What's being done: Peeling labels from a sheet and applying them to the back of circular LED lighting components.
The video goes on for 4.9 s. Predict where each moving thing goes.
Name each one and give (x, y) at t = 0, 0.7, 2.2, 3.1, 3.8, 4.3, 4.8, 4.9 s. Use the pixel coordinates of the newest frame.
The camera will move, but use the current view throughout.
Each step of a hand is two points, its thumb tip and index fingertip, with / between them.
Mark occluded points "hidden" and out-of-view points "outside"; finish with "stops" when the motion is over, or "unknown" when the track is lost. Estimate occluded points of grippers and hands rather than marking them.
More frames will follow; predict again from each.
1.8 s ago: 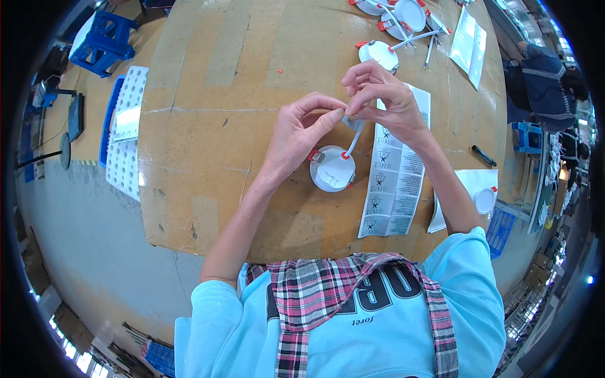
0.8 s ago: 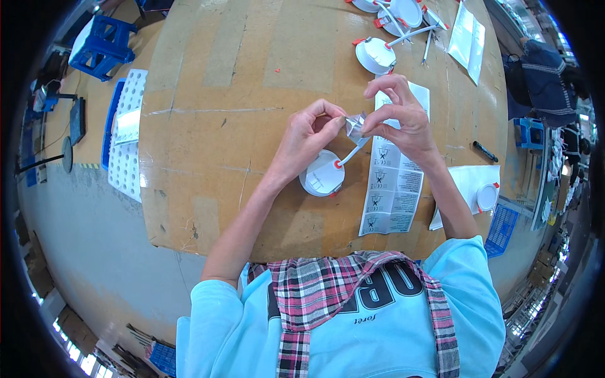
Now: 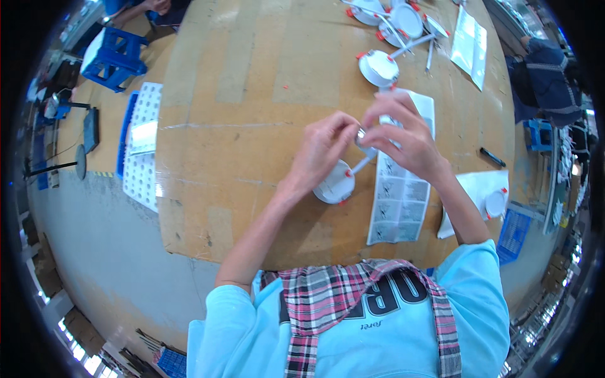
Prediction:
silver printed adhesive label: (363, 138) (366, 148) (372, 150) (367, 148) (360, 144) (348, 136) stops
left hand: (354, 131)/(355, 130) (358, 133)/(356, 137) (347, 120)/(357, 121) (349, 122)/(350, 125) (347, 118)/(348, 122) (340, 119)/(343, 120) (336, 120)/(339, 120) (335, 120)/(338, 119)
right hand: (369, 143)/(372, 138) (383, 171)/(382, 163) (380, 123)/(377, 115) (380, 121)/(373, 128) (370, 144)/(371, 132) (363, 138)/(371, 131) stops

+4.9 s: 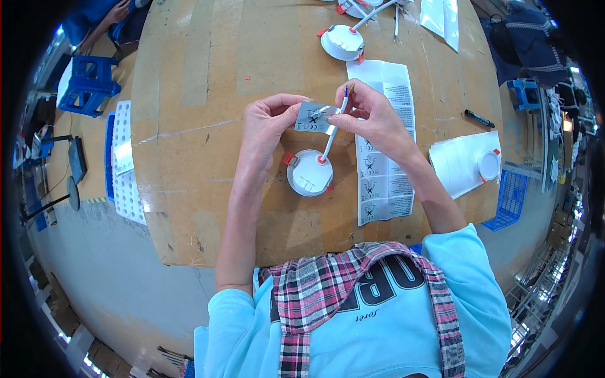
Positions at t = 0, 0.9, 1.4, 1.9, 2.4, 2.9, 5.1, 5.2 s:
white round LED downlight with red clips and cable: (309, 173) (313, 177) (310, 178) (309, 177) (314, 165) (308, 166) (210, 107) (209, 108)
silver printed adhesive label: (317, 118) (322, 123) (320, 124) (322, 125) (329, 115) (330, 114) (217, 51) (218, 52)
left hand: (302, 103)/(306, 102) (293, 93)/(304, 96) (311, 105)/(310, 108) (322, 117)/(322, 119) (312, 105)/(316, 109) (310, 146)/(294, 121) (207, 55)/(216, 67) (204, 58)/(212, 65)
right hand: (331, 117)/(340, 107) (336, 123)/(333, 92) (336, 125)/(332, 94) (336, 121)/(333, 116) (341, 112)/(342, 115) (353, 105)/(339, 103) (223, 51)/(228, 61) (222, 52)/(227, 62)

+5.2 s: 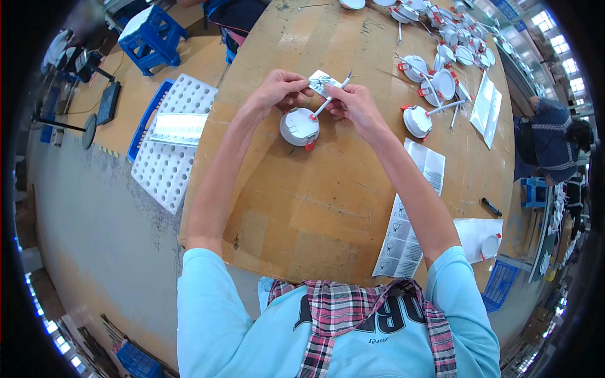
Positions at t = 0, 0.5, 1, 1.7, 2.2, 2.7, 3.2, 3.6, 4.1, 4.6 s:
white round LED downlight with red clips and cable: (417, 121) (417, 121) (417, 122) (356, 134) stops
long backing sheet of silver labels: (410, 212) (410, 212) (410, 212) (409, 212) (404, 217) (406, 224) (405, 228) (406, 222) (397, 217) (392, 216)
silver printed adhesive label: hidden hidden hidden (418, 173) (415, 178) (418, 186) (419, 191) (419, 181) (421, 187) (478, 227)
left hand: (309, 82)/(310, 91) (346, 142)/(346, 127) (416, 136)/(421, 109) (412, 186)/(399, 154) (408, 165)/(405, 163) (412, 158)/(410, 172) (414, 167)/(409, 180) (412, 165)/(409, 178) (408, 160)/(396, 171) (409, 164)/(396, 166)
right hand: (327, 86)/(324, 96) (424, 127)/(421, 119) (455, 110)/(447, 106) (423, 172)/(424, 164) (417, 178)/(423, 168) (416, 175)/(422, 170) (417, 181)/(427, 180) (419, 182)/(427, 174) (425, 200)/(432, 198) (498, 209)/(501, 205)

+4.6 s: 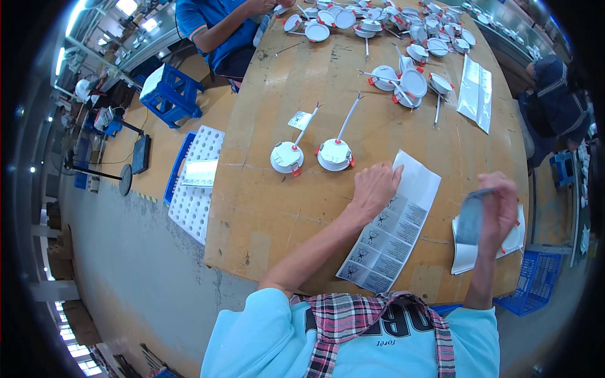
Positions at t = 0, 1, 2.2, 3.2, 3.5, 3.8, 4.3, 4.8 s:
white round LED downlight with red clips and cable: (335, 154) (335, 154) (335, 154) (335, 154) (335, 154) (335, 154) (335, 154) (346, 199)
silver printed adhesive label: (471, 216) (377, 205) (361, 176) (350, 158) stops
left hand: (397, 171)/(386, 175) (368, 202)/(362, 194) (350, 187)/(329, 155) (339, 150)/(340, 151) (339, 150)/(339, 151) (338, 150)/(339, 150) (338, 150)/(339, 149) (342, 155)/(343, 150)
right hand: (487, 191)/(489, 185) (370, 198)/(362, 162) (379, 173)/(379, 171) (365, 155)/(363, 150) (366, 154)/(362, 149) (365, 154)/(361, 149) (366, 153)/(362, 147) (368, 160)/(367, 150)

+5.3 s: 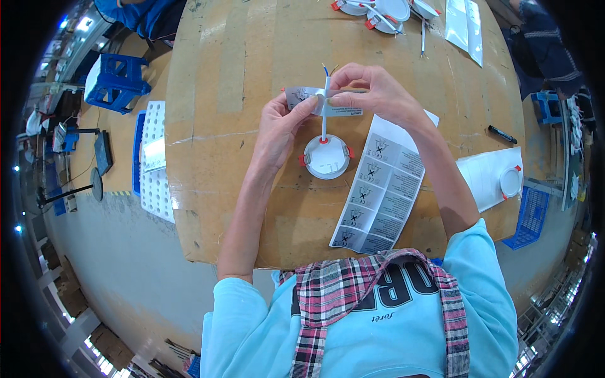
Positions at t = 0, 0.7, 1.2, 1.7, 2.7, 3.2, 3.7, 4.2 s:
white round LED downlight with red clips and cable: (326, 157) (320, 159) (325, 156) (332, 153) (334, 157) (337, 170) (335, 160) (335, 157)
silver printed adhesive label: (324, 101) (324, 100) (327, 97) (320, 103) (317, 99) (340, 102) (326, 101) (322, 104)
left hand: (312, 101)/(315, 93) (303, 92)/(309, 91) (324, 130)/(308, 118) (330, 129)/(326, 129) (331, 130)/(330, 127) (344, 142)/(347, 140) (336, 133)/(333, 132) (338, 132)/(333, 129)
right hand: (334, 101)/(331, 87) (335, 95)/(334, 92) (342, 93)/(339, 89) (357, 98)/(355, 89) (349, 92)/(360, 75) (349, 107)/(354, 104) (366, 97)/(367, 93) (343, 110)/(350, 110)

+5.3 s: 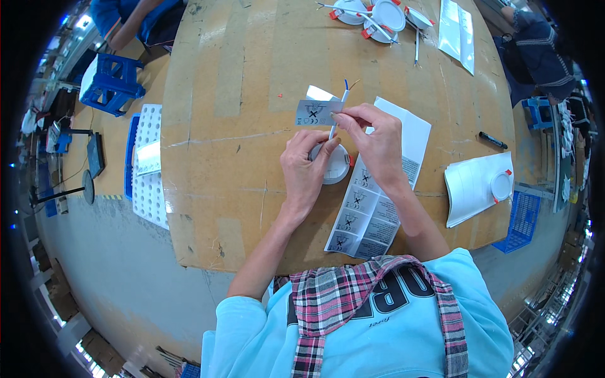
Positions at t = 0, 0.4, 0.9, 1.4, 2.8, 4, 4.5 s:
white round LED downlight with red clips and cable: (332, 163) (326, 164) (328, 166) (327, 166) (321, 167) (319, 175) (320, 176)
silver printed adhesive label: (320, 111) (315, 115) (315, 115) (313, 118) (302, 116) (307, 122) (309, 121)
left hand: (335, 141)/(330, 137) (305, 122)/(294, 116) (298, 112)/(295, 113) (294, 112)/(292, 114) (285, 109)/(285, 112) (291, 112)/(291, 117) (294, 111)/(295, 114)
right hand: (339, 118)/(341, 116) (336, 122)/(338, 119) (335, 125)/(336, 122) (332, 127)/(335, 124) (325, 89)/(320, 94) (312, 120)/(328, 108) (317, 116)/(330, 108)

